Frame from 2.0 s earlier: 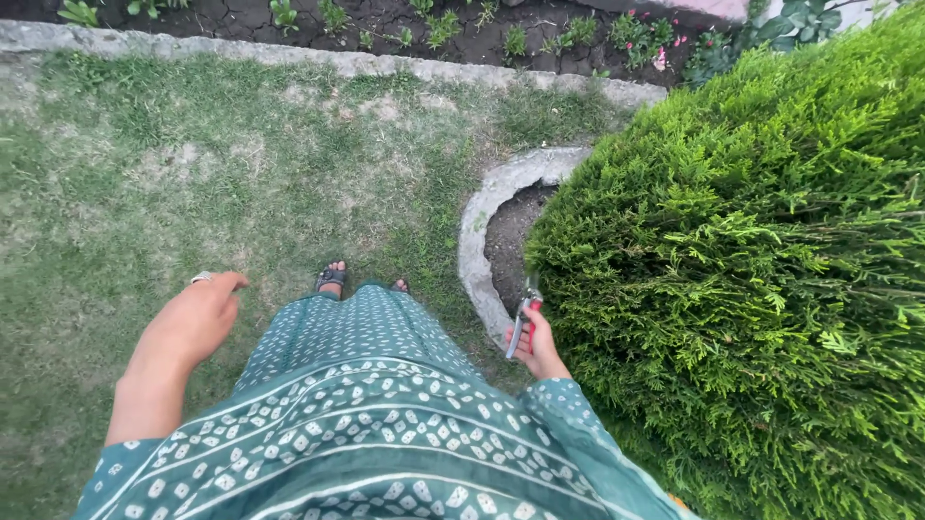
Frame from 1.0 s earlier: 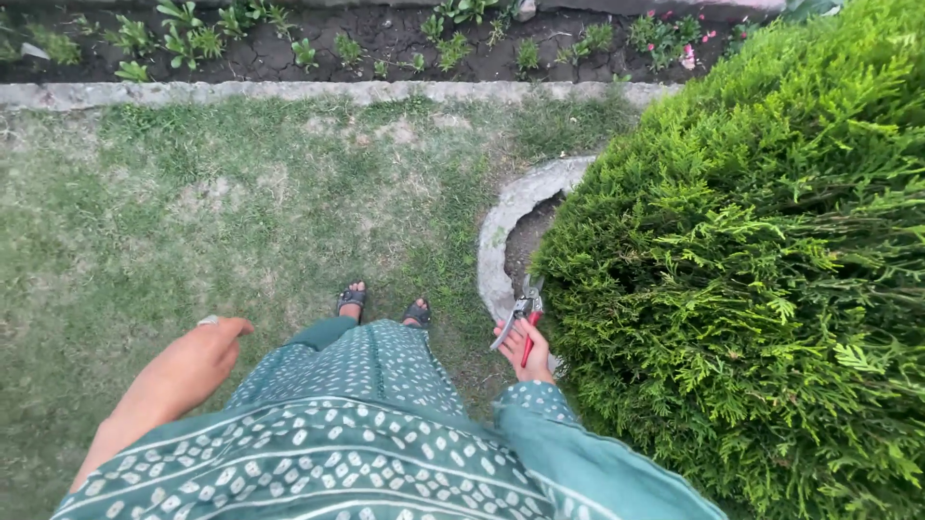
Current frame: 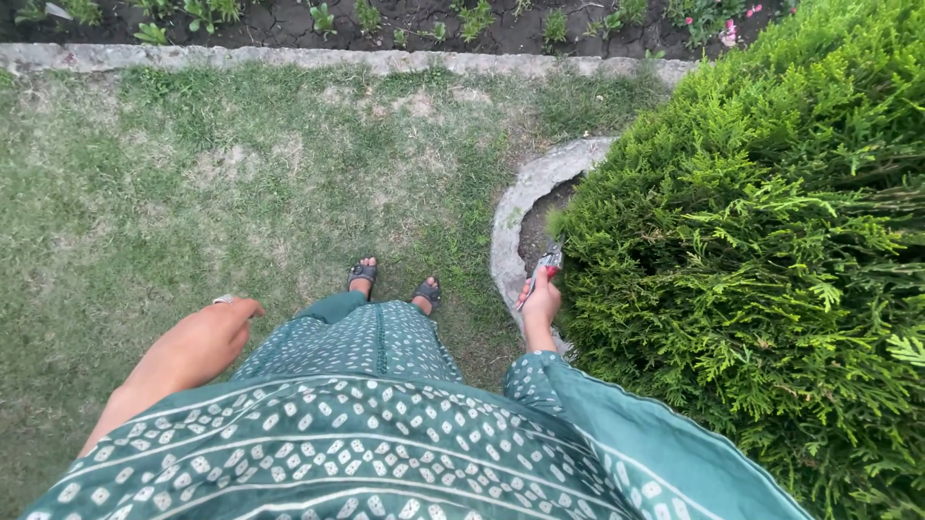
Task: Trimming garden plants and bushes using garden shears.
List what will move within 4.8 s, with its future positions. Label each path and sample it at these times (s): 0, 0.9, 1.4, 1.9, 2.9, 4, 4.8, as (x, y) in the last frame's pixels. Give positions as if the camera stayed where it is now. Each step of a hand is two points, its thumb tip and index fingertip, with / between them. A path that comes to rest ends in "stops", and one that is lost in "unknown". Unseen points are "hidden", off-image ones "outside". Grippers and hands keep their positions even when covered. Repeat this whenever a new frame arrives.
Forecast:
red-handled garden shears: (548, 270) (548, 259) (526, 314) (530, 289) (524, 304) (528, 298) (545, 289)
left hand: (239, 325)/(258, 312) (238, 320)/(260, 305) (246, 314)/(266, 302) stops
right hand: (540, 267)/(525, 281) (552, 257)/(531, 270) (523, 313)/(506, 321) (527, 286)/(509, 290) (519, 298)/(511, 305) (527, 293)/(509, 301) (538, 289)/(524, 307)

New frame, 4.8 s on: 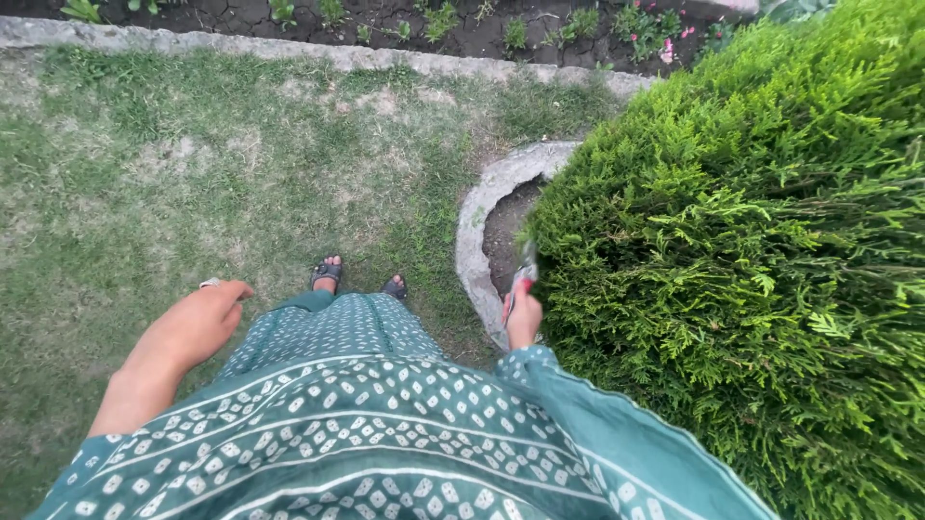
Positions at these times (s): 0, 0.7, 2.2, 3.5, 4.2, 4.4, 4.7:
red-handled garden shears: (523, 280) (514, 267) (485, 276) (550, 344) (559, 365) (543, 357) (542, 367)
left hand: (232, 308)/(250, 296) (214, 317)/(234, 303) (209, 292)/(229, 281) (247, 314)/(259, 307) (218, 319)/(232, 310) (224, 310)/(236, 302) (243, 300)/(259, 292)
right hand: (516, 281)/(503, 298) (517, 255)/(490, 263) (477, 281)/(469, 295) (514, 331)/(508, 335) (533, 361)/(524, 365) (515, 359)/(516, 362) (514, 341)/(513, 345)

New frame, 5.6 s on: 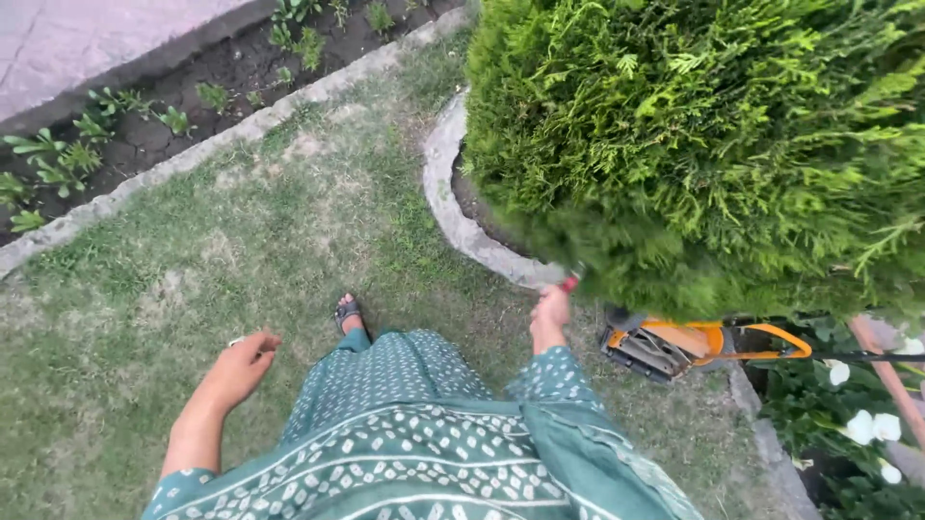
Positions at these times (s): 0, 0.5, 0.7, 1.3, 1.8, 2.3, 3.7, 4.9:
red-handled garden shears: (568, 283) (563, 309) (536, 346) (630, 301) (634, 293) (623, 358) (610, 315) (581, 330)
left hand: (273, 352)/(281, 344) (279, 354)/(286, 345) (283, 348)/(290, 341) (308, 344)/(313, 339) (305, 341)/(310, 334) (334, 334)/(342, 324) (316, 332)/(323, 322) (432, 323)/(445, 285)
right hand: (534, 293)/(538, 293) (538, 332)/(537, 337) (528, 372)/(530, 368) (604, 311)/(640, 303) (608, 307)/(636, 304) (609, 371)/(603, 369) (599, 319)/(613, 335) (583, 326)/(560, 341)

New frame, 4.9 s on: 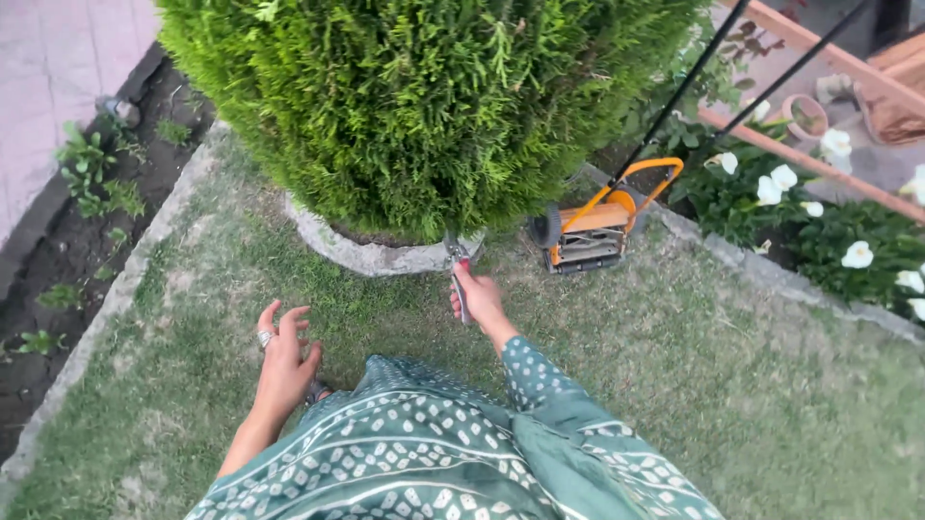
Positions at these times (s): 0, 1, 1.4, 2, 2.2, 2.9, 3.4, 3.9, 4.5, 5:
red-handled garden shears: (460, 269) (473, 327) (443, 285) (426, 264) (424, 258) (424, 257) (431, 274) (454, 275) (458, 255) (459, 233)
left hand: (317, 350)/(306, 312) (438, 234)/(425, 231) (428, 232)/(428, 241) (416, 225)/(424, 237) (419, 218)/(428, 237) (419, 214)/(438, 233) (437, 212)/(436, 240) (458, 195)/(452, 233) (463, 198)/(467, 216) (461, 197)/(468, 216)
right hand: (456, 265)/(453, 289) (467, 321)/(463, 338) (428, 292)/(445, 301) (413, 278)/(453, 266) (412, 269)/(450, 257) (418, 267)/(431, 267) (419, 283)/(447, 278) (437, 283)/(464, 288) (442, 265)/(475, 262) (447, 239)/(467, 237)

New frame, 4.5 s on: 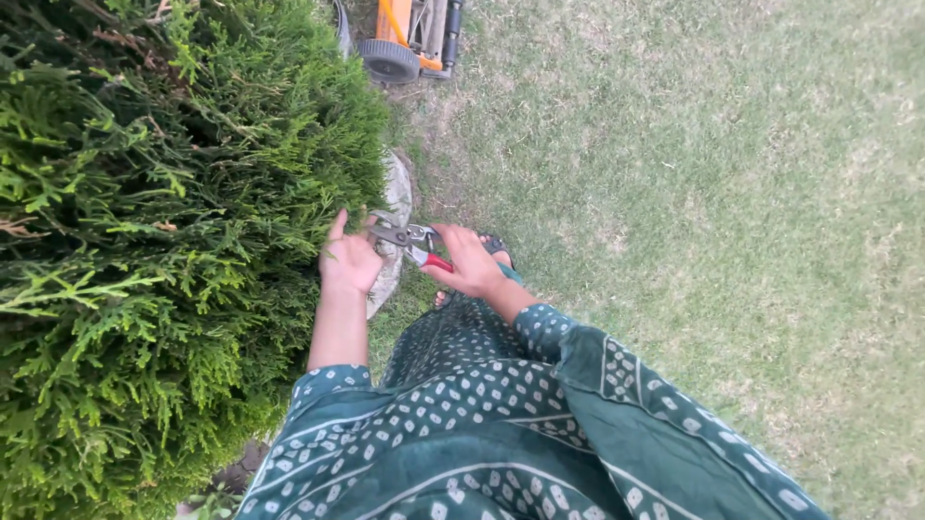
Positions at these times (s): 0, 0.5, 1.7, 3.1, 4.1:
red-handled garden shears: (416, 246) (390, 240) (383, 225) (394, 258) (277, 118)
left hand: (342, 211)/(367, 208) (341, 212)/(367, 206) (338, 213)/(361, 217) (365, 297)/(371, 281) (371, 298)/(382, 282)
right hand: (424, 271)/(430, 226) (395, 260)/(397, 230) (387, 242)/(395, 224) (396, 289)/(401, 224) (270, 167)/(307, 117)

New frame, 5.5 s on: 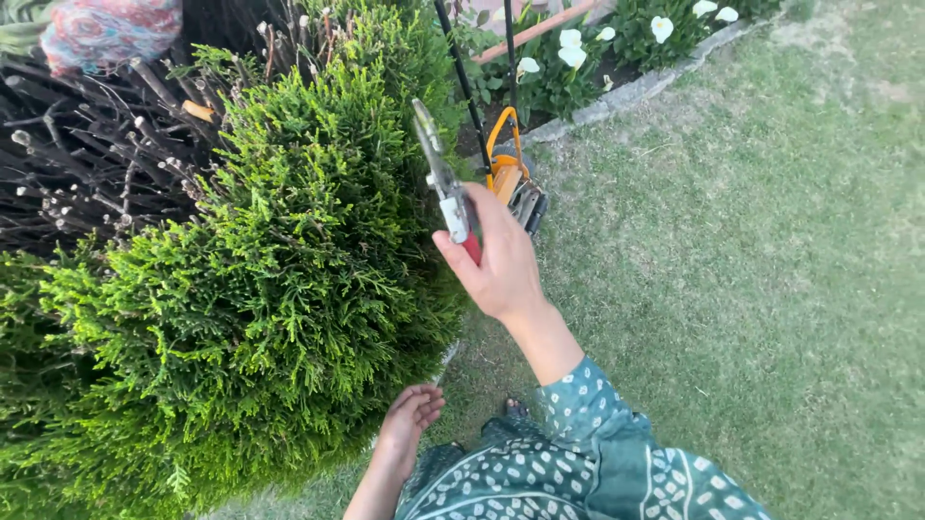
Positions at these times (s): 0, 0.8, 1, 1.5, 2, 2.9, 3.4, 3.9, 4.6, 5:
red-handled garden shears: (452, 202) (581, 292) (661, 364) (609, 458) outside outside outside outside outside outside
left hand: (422, 396)/(437, 388) (427, 416)/(409, 370) (442, 459)/(444, 408) outside/(566, 491) outside unknown
right hand: (439, 237)/(453, 199) (574, 321)/(603, 279) (651, 365)/(654, 361) (602, 478)/(604, 442) outside (418, 465)/(404, 455) (424, 431)/(419, 415) (438, 403)/(440, 387) (433, 513)/(420, 492) (430, 451)/(437, 449)

